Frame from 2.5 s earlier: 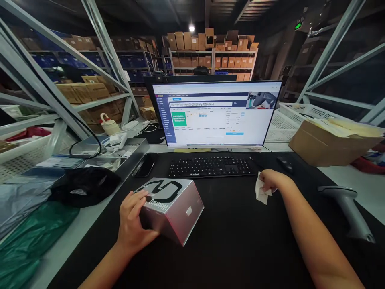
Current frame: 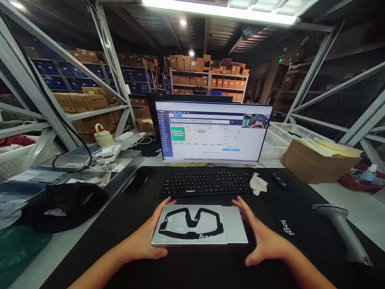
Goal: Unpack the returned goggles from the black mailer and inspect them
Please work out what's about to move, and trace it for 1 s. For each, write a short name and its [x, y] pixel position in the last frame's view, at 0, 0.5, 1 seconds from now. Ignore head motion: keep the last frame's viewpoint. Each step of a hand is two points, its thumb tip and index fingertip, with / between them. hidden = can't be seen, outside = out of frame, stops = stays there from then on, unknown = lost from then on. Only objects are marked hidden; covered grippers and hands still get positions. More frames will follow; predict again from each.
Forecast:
box sleeve with goggles print: [190, 225] [179, 229] [150, 233]
plain silver inner box: [233, 225] [232, 221] [225, 219]
left hand: [167, 252]/[168, 200] [149, 253]/[153, 209] [113, 262]/[120, 213]
right hand: [247, 264]/[238, 201] [245, 247]/[231, 206] [249, 242]/[236, 206]

